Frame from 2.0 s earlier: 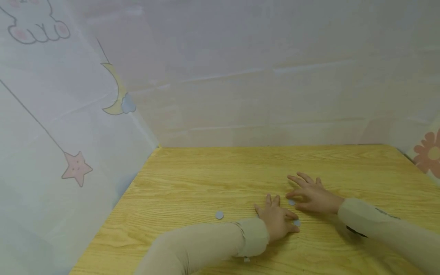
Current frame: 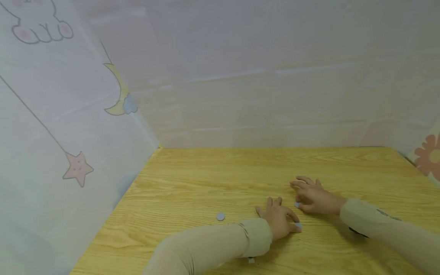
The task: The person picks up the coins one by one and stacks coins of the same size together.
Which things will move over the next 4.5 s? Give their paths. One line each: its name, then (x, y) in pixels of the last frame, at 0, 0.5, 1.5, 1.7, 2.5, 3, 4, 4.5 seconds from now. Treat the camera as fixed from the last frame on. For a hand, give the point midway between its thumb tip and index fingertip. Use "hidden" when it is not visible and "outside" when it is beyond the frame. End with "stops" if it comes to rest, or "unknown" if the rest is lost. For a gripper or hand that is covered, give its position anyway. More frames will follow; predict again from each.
small silver coin: (298, 205) (301, 205) (304, 209) (304, 212) (302, 219) (301, 224) stops
right hand: (304, 209) (306, 209) (309, 214) (309, 216) (307, 223) (307, 228) stops

